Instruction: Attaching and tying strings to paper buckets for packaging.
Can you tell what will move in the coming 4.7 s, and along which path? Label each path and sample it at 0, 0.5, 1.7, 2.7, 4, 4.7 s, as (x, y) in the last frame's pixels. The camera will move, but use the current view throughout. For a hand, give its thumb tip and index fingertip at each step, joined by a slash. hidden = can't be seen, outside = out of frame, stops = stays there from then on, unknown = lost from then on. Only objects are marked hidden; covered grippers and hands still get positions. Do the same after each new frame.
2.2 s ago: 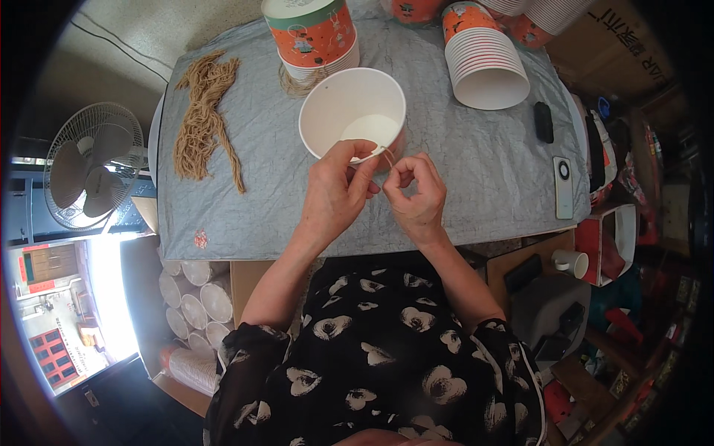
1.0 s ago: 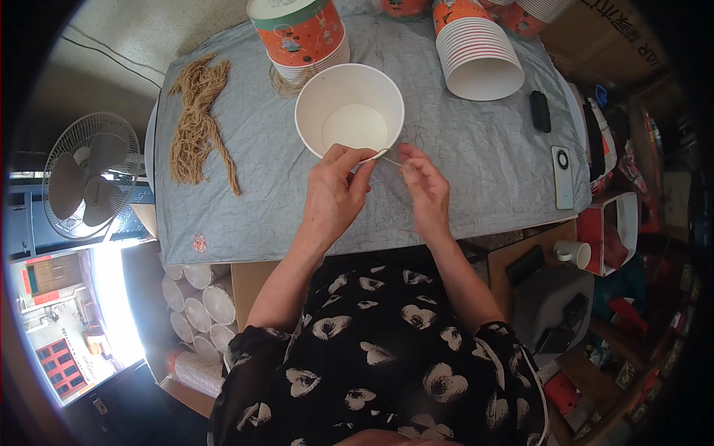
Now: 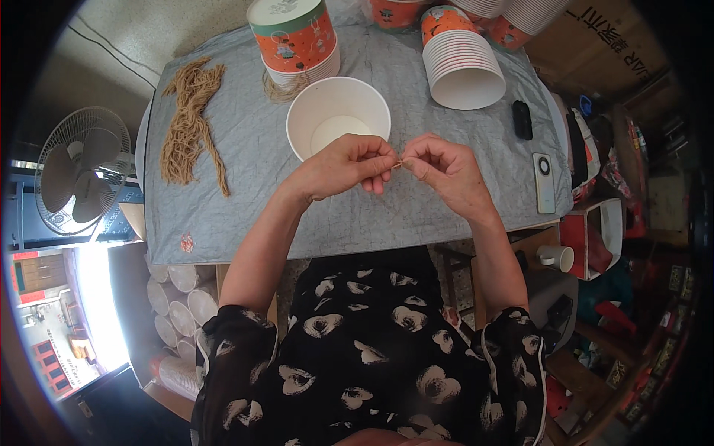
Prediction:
piece of jute string: (399, 163) (404, 159) (392, 168) (382, 163) (385, 169) (386, 173)
left hand: (393, 160)/(395, 170) (391, 159)/(393, 164) (378, 170)/(379, 159) (377, 163)/(378, 159) (379, 170)/(379, 168) (381, 174)/(382, 170)
right hand: (409, 163)/(408, 163) (419, 155)/(417, 160) (394, 154)/(391, 161) (389, 171)/(390, 166) stops

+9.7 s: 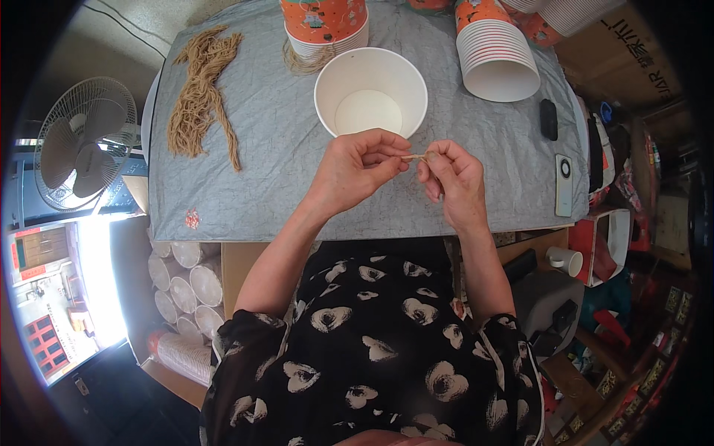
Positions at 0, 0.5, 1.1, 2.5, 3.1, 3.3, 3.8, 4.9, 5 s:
paper bucket with white interior: (370, 96) (370, 96) (370, 92) (344, 103) (344, 103) (344, 103) (361, 106) (348, 141) (348, 136)
piece of jute string: (415, 157) (425, 164) (442, 157) (414, 177) (395, 189) (441, 118) (345, 119) (339, 136) (337, 131)
left hand: (400, 163)/(406, 149) (409, 166)/(414, 155) (378, 148)/(379, 141) (364, 187)/(364, 185) (376, 195)/(373, 190) (323, 158)/(320, 144) (315, 150)/(316, 128) (301, 189)/(306, 179) (302, 185)/(307, 176)
right hand: (430, 152)/(424, 157) (429, 171)/(429, 170) (493, 182)/(487, 185) (460, 158)/(457, 146) (405, 183)/(400, 187) (460, 118)/(455, 122) (345, 117)/(348, 127) (334, 175)/(340, 176) (333, 173)/(339, 173)

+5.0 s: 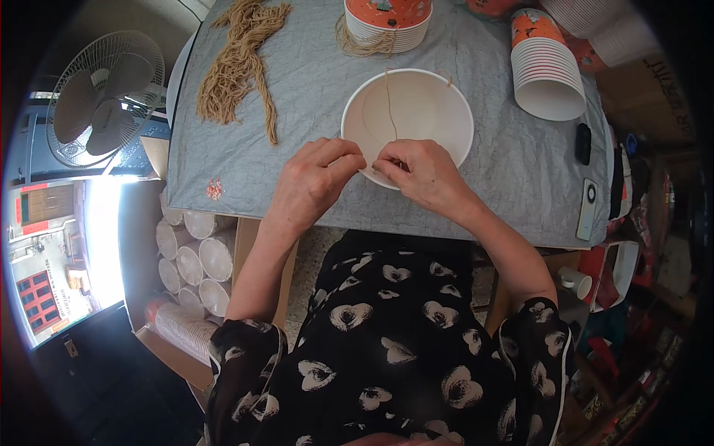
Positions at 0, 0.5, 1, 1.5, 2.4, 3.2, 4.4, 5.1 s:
paper bucket with white interior: (407, 127) (385, 107) (394, 107) (389, 104) (399, 106) stops
piece of jute string: (392, 120) (346, 106) (361, 116) (379, 136) (398, 106) (424, 114) (409, 124) (411, 135)
left hand: (350, 170)/(358, 161) (366, 165)/(381, 156) (378, 168)/(389, 157) (392, 164)/(399, 156) (385, 125)/(406, 144) (402, 121)/(407, 125) (392, 127)/(393, 123) (401, 139)/(402, 131)
right hand: (383, 162)/(387, 164) (412, 145)/(406, 135) (397, 171)/(386, 176) (422, 155)/(425, 145) (406, 137)/(409, 130) (434, 109)/(432, 118) (415, 142)/(415, 128) (416, 140)/(415, 137)

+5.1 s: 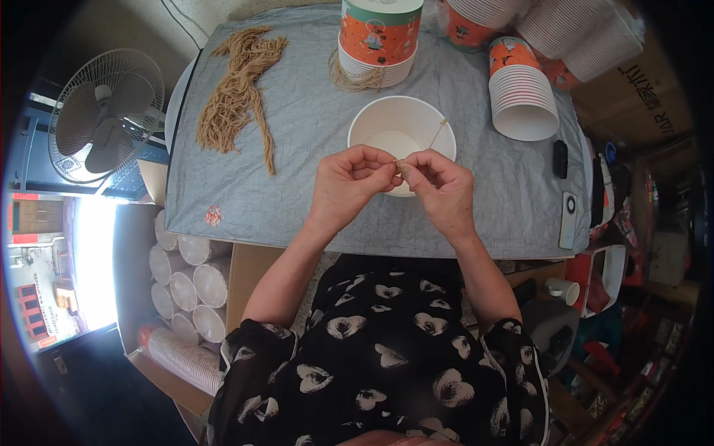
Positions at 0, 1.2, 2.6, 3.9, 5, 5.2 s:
left hand: (391, 168)/(392, 161) (393, 182)/(392, 176) (396, 178)/(397, 169) (394, 182)/(394, 176) (391, 176)/(394, 167) (395, 180)/(395, 167)

